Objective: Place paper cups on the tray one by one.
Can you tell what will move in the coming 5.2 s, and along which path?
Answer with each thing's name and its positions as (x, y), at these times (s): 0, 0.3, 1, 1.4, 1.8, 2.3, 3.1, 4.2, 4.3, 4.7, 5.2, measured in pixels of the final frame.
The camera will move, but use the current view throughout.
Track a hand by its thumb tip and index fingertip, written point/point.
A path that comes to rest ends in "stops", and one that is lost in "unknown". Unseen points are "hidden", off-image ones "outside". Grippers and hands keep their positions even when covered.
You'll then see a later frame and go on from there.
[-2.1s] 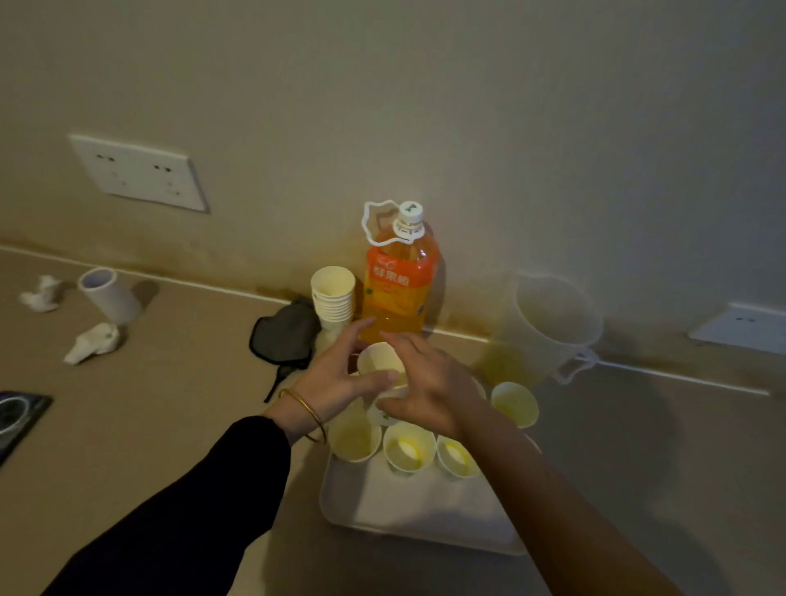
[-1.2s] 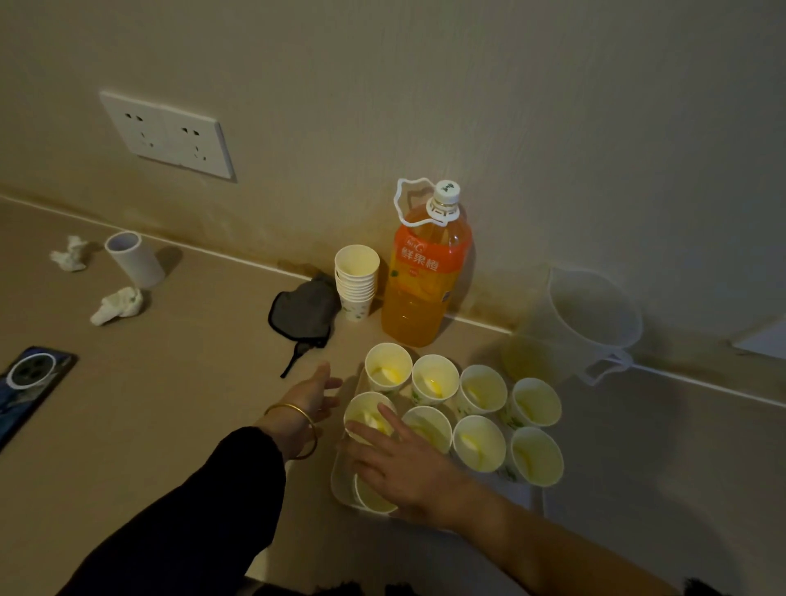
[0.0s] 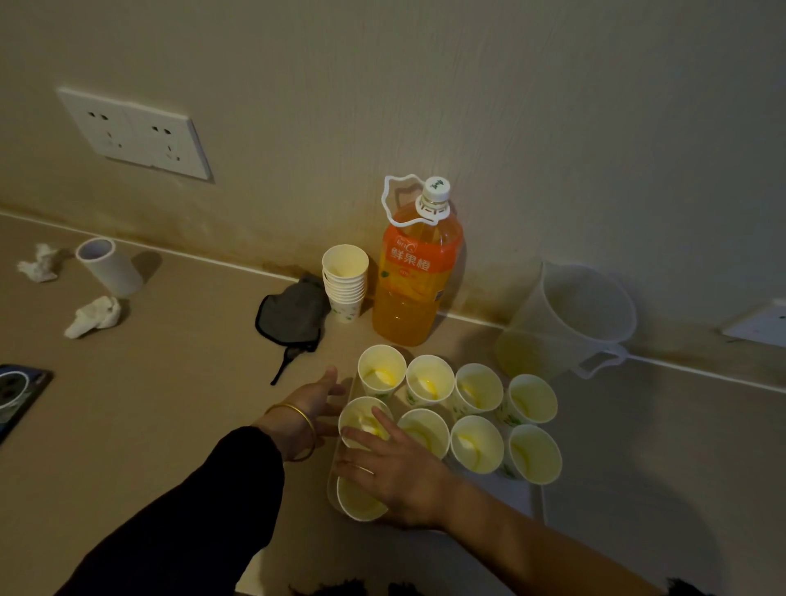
white paper cup: hidden hidden hidden hidden hidden hidden (480, 299) (449, 502) (446, 507) (432, 501) (430, 500)
stack of paper cups: (345, 279) (345, 279) (346, 274) (344, 272) (340, 275) (335, 273) (471, 315) (425, 317) (420, 319) (417, 322) (423, 316)
left hand: (334, 368)/(352, 393) (332, 363)/(349, 389) (368, 311)/(327, 292) (371, 284)/(325, 251) (365, 279)/(323, 255) (369, 292)/(317, 245) (490, 351)/(467, 282) (443, 353)/(411, 282) (438, 357)/(406, 284) (436, 359)/(402, 287) (441, 355)/(411, 283)
right hand: (380, 503)/(345, 459) (382, 542)/(341, 458) (415, 340)/(416, 328) (420, 349)/(420, 337) (434, 358)/(433, 345) (392, 337)/(399, 283) (499, 300)/(503, 272) (449, 528)/(441, 467) (447, 539)/(434, 476) (444, 562)/(413, 468) (445, 555)/(405, 460)

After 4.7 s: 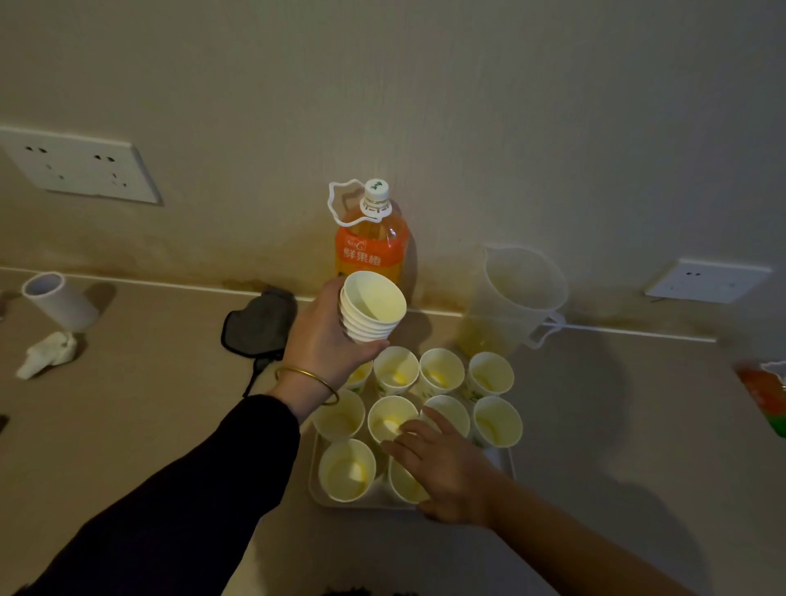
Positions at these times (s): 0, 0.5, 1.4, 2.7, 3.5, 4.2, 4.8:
white paper cup: hidden hidden hidden hidden (420, 322) (499, 415) (461, 469)
stack of paper cups: (371, 308) (376, 304) (383, 303) (368, 293) (406, 330) (418, 339) (418, 335)
left hand: (393, 341)/(355, 280) (398, 337)/(363, 276) (406, 335)/(376, 276) (388, 323)/(356, 267) (420, 363)/(410, 292) (431, 368)/(415, 309) (429, 368)/(411, 304)
right hand: (426, 532)/(388, 450) (426, 526)/(379, 444) (414, 530)/(385, 449) (369, 428)/(384, 385) (399, 351)/(409, 288) (494, 434)/(500, 374) (446, 486)/(462, 434)

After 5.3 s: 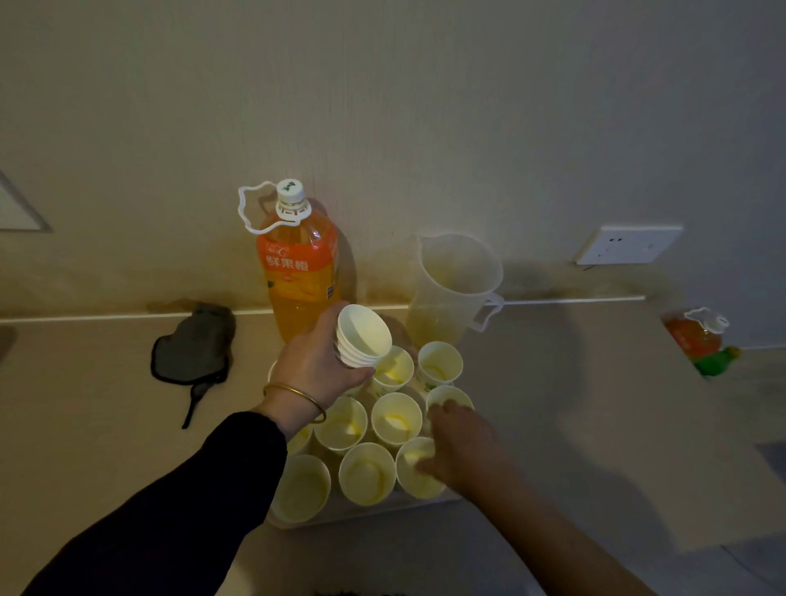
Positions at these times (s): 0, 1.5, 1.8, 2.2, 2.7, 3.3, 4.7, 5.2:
white paper cup: hidden (495, 432) (467, 461) (463, 457) (472, 469) stops
stack of paper cups: (362, 337) (382, 360) (373, 358) (357, 358) (339, 352) (232, 339) (244, 306) (244, 306)
left hand: (376, 368)/(352, 305) (400, 390)/(381, 327) (388, 390)/(369, 325) (371, 392)/(350, 321) (354, 384)/(334, 319) (258, 328)/(217, 303) (252, 334)/(208, 313) (334, 339)/(319, 336)
right hand: (414, 451)/(427, 412) (487, 450)/(511, 400) (458, 491)/(479, 433) (447, 487)/(471, 428) (450, 426)/(479, 379) (379, 323)/(376, 331) (486, 351)/(484, 350) (405, 380)/(431, 348)

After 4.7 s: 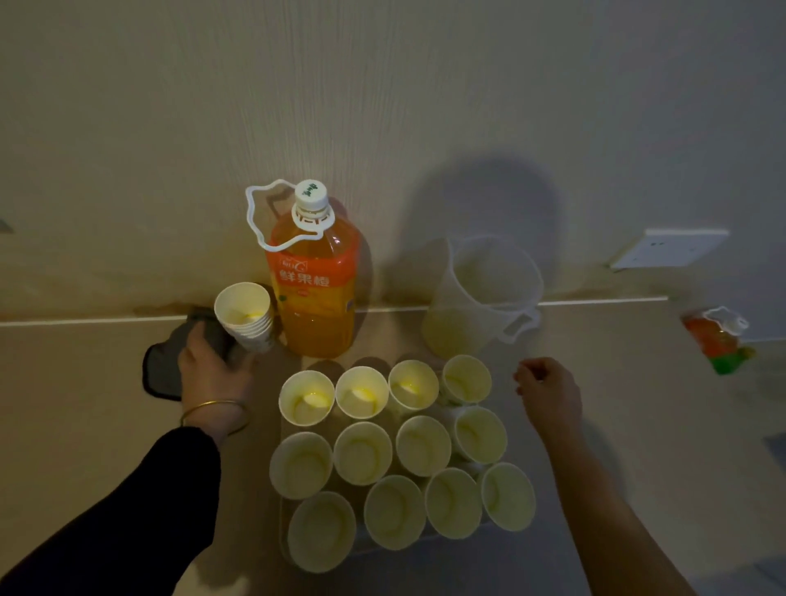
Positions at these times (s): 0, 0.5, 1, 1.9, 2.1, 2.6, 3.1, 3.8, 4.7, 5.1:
white paper cup: (414, 385) (414, 385) (421, 384) (427, 383) (430, 382) (420, 383) stops
left hand: (259, 350)/(207, 326) (357, 364)/(338, 357) (441, 399)/(420, 344) (452, 408)/(429, 359) (457, 413)/(430, 347) (371, 320)/(362, 338) (242, 405)/(255, 407) (263, 425)/(272, 427) (343, 411)/(333, 389) (305, 401)/(298, 389)
right hand: (520, 371)/(517, 369) (431, 403)/(454, 361) (446, 398)/(456, 357) (444, 402)/(463, 345) (453, 394)/(468, 344) (483, 402)/(505, 374) (445, 444)/(483, 404) (463, 436)/(491, 397) (416, 456)/(423, 407) (416, 439)/(433, 398)

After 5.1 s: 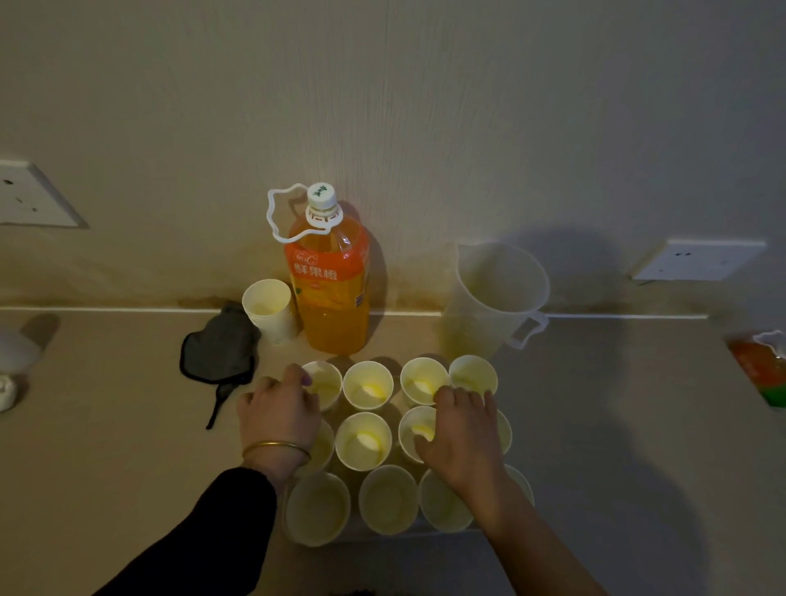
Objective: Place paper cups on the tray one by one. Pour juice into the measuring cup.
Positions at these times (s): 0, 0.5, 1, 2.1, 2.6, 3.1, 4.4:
white bottle cap: (322, 194) (322, 194) (322, 194) (322, 194) (322, 194) hidden (351, 169)
clear plastic measuring jug: (494, 299) (494, 299) (494, 299) (464, 298) (430, 297) stops
left hand: (311, 386)/(307, 375) (282, 420)/(272, 421) (288, 419)/(280, 417) (270, 377)/(251, 365) (354, 265)/(293, 229) (364, 245)/(313, 223) (335, 158)/(306, 126)
right hand: (414, 431)/(433, 394) (345, 496)/(383, 442) (343, 492)/(385, 443) (515, 288)/(505, 308) (350, 181)/(368, 183) (309, 196)/(312, 180) (363, 151)/(336, 172)

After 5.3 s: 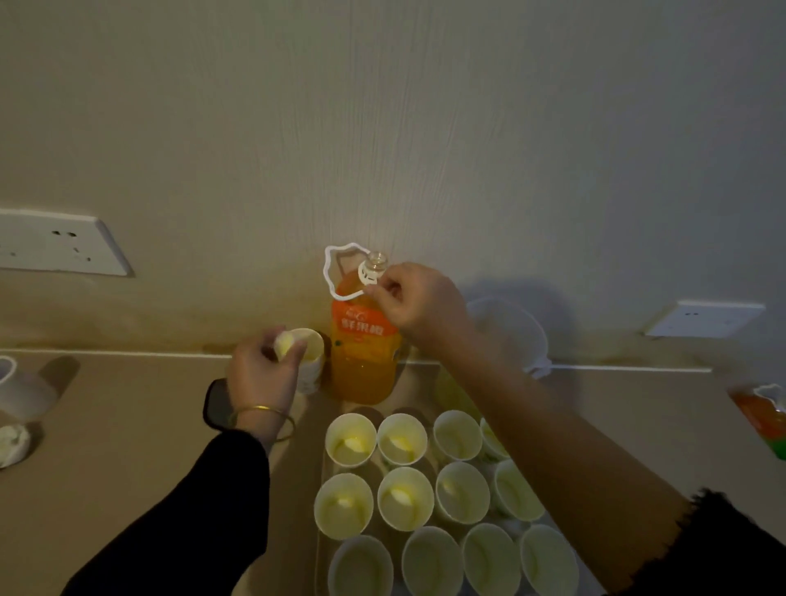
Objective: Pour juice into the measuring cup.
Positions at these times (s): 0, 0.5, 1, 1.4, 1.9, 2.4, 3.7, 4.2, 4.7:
orange juice bottle: (365, 335) (365, 335) (365, 335) (362, 335) (372, 332) (385, 325) (412, 305) (400, 314) (393, 324)
white bottle cap: (284, 345) (295, 376) (305, 401) (312, 419) stops
left hand: (305, 340)/(291, 332) (321, 418)/(312, 409) (315, 407)/(304, 397) (311, 367)/(304, 378) (359, 353)/(337, 328) (378, 345)/(350, 327) (432, 345)/(394, 263) (429, 356)/(397, 269) (415, 367)/(389, 279)
right hand: (368, 283)/(380, 291) (362, 299)/(363, 283) (358, 285)/(361, 274) (347, 334)/(338, 303) (359, 230)/(358, 240) (393, 201)/(393, 204) (496, 264)/(495, 256) (454, 316)/(492, 272) (528, 293)/(504, 300)

